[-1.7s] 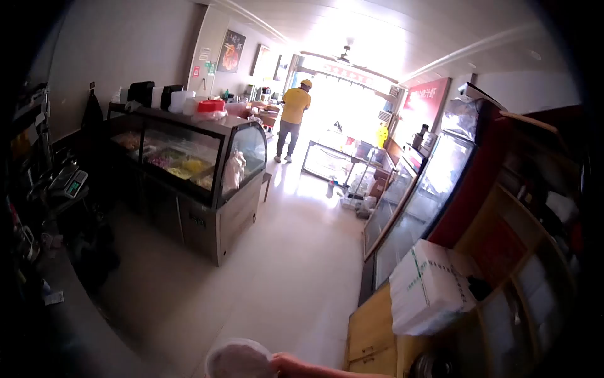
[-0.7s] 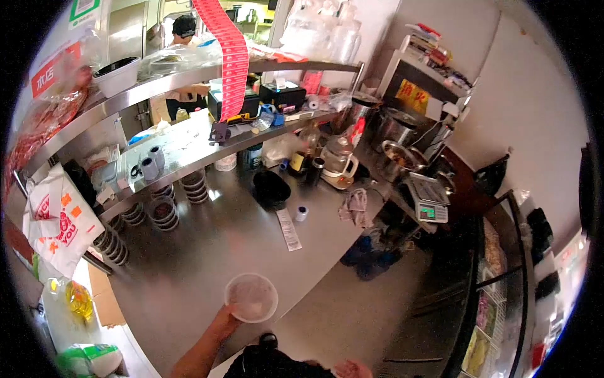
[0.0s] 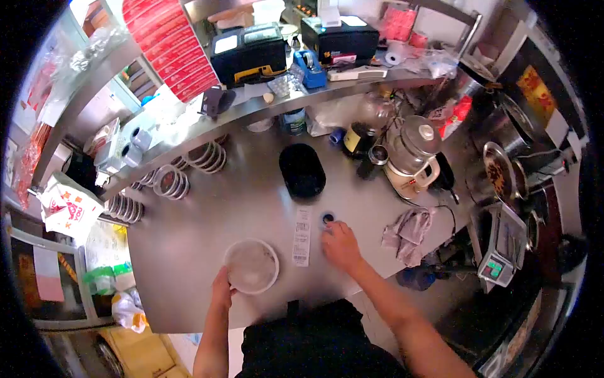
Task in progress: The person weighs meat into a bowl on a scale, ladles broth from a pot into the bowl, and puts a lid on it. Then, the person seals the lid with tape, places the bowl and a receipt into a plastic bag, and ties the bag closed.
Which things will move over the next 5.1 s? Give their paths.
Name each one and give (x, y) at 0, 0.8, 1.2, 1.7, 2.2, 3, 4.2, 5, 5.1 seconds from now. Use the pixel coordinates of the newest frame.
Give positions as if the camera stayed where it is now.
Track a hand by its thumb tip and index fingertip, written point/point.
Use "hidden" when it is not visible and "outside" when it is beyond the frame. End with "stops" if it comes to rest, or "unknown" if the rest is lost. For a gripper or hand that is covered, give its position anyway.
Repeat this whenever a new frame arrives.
round plastic bowl with clear lid: (251, 266) (258, 256) (258, 256) (258, 256) (258, 256) (258, 256) (259, 262) (233, 260) (236, 258)
roll of clear sealing tape: (327, 220) (277, 270) (227, 268) (206, 274) (217, 257) (215, 240) (292, 239) (277, 263) (276, 284)
left hand: (224, 267)/(231, 268) (291, 292)/(279, 261) (239, 267)/(246, 254) (234, 280)/(234, 263) (232, 270)/(227, 266) (236, 264)/(233, 259) (232, 263)/(236, 270) (253, 284)/(225, 249) (257, 277)/(224, 248)
right hand: (328, 244)/(325, 236) (298, 270)/(284, 268) (265, 260)/(249, 271) (248, 261)/(239, 270) (246, 269)/(251, 243) (248, 265)/(253, 228) (307, 243)/(300, 214) (280, 267)/(272, 232) (279, 289)/(271, 254)

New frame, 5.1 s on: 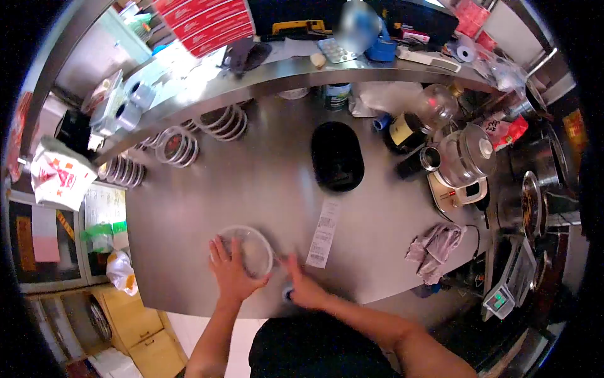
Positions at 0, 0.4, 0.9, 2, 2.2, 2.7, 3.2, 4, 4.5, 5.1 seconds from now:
round plastic bowl with clear lid: (245, 253) (244, 253) (230, 256) hidden hidden hidden hidden (276, 267) stops
roll of clear sealing tape: (289, 294) (298, 298) (283, 303) hidden hidden hidden hidden (372, 241) (393, 228) (393, 228)
white plastic bag with red print: (62, 177) (62, 177) (62, 177) (62, 177) (62, 177) (62, 177) (62, 177) (62, 177) (67, 186) (75, 201)
left hand: (267, 275)/(232, 239) (258, 270)/(225, 249) (261, 281)/(263, 283) unknown
right hand: (289, 291)/(286, 251) (305, 300)/(285, 264) (293, 303)/(271, 240) unknown

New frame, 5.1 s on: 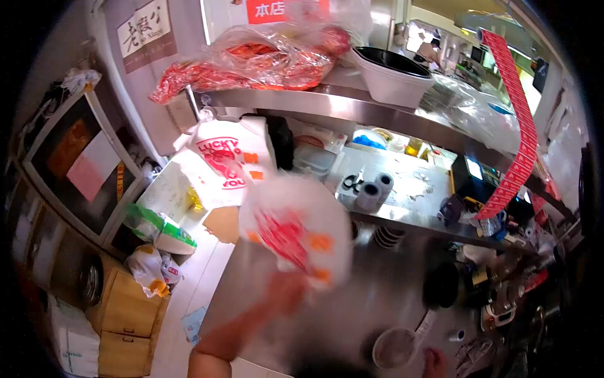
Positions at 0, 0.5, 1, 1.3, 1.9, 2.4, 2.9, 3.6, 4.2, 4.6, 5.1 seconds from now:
round plastic bowl with clear lid: (394, 349) (394, 349) (394, 349) (394, 349) (394, 349) (394, 349) (390, 347) (463, 368) (362, 365) (376, 359) (378, 356)
white plastic bag with red print: (294, 232) (409, 364) (458, 357) (471, 360) (470, 369) outside outside (422, 373) (409, 377) outside (445, 377)
left hand: (310, 287)/(312, 285) (377, 360)/(376, 350) (397, 366)/(393, 370) outside (384, 372)/(381, 375) outside outside (371, 372)/(372, 368) (345, 372)/(342, 373) (356, 366)/(355, 367) (408, 360)/(404, 357)
right hand: (424, 361)/(429, 348) (401, 375)/(400, 359) (432, 374)/(441, 369) outside (450, 364)/(460, 350) outside (409, 357)/(406, 357) outside/(472, 370) (380, 366)/(374, 364) (387, 365)/(387, 361) (393, 354)/(387, 350)

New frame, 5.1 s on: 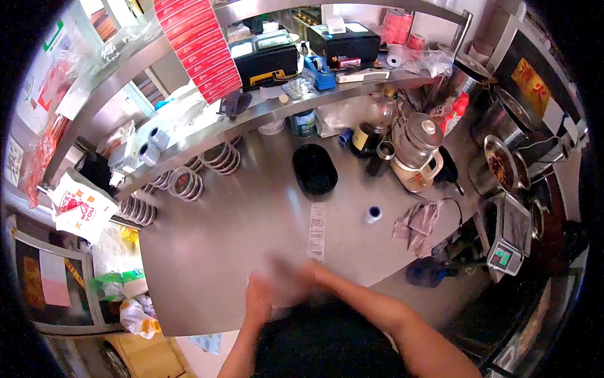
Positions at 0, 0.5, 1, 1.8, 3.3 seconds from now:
round plastic bowl with clear lid: (281, 279) (275, 293) hidden hidden hidden
white plastic bag with red print: (281, 298) (275, 292) (305, 276) (243, 252) (258, 275)
left hand: (266, 279)/(267, 275) (221, 315)/(225, 310) (281, 310)/(281, 316) (125, 212)/(130, 215) (228, 284)/(227, 283)
right hand: (290, 271)/(286, 268) (288, 308)/(283, 298) (279, 297)/(282, 293) (238, 275)/(231, 251) (272, 260)/(279, 249)

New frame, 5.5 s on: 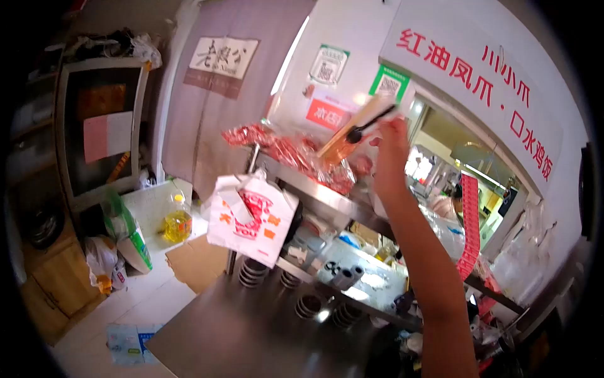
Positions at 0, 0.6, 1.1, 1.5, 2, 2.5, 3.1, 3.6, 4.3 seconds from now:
chopstick packet and black spoon: (357, 129) (382, 377) outside outside outside hidden hidden hidden hidden
left hand: outside outside/(300, 376) outside outside outside outside outside/(347, 377) (337, 374)/(333, 365) outside/(374, 371)
right hand: (394, 135)/(391, 127) outside/(385, 375) outside outside outside outside outside outside outside/(357, 374)

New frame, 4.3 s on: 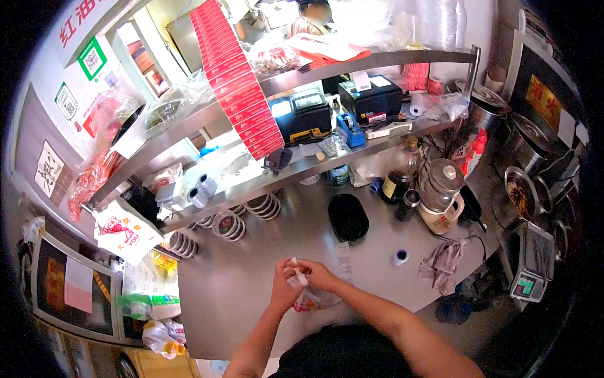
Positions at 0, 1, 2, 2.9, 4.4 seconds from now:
white plastic bag with red print: (313, 293) (335, 270) (317, 307) (292, 316) (286, 313)
red sealing sticker: (269, 152) (269, 152) (269, 152) (282, 182) (280, 313)
left hand: (304, 281)/(290, 259) (318, 253)/(312, 242) (308, 299)/(294, 276) (302, 309)/(296, 298) (275, 313)/(269, 301)
right hand: (297, 274)/(292, 266) (329, 284)/(332, 280) (318, 275)/(315, 264) (298, 179)/(302, 173) (287, 313)/(287, 308)

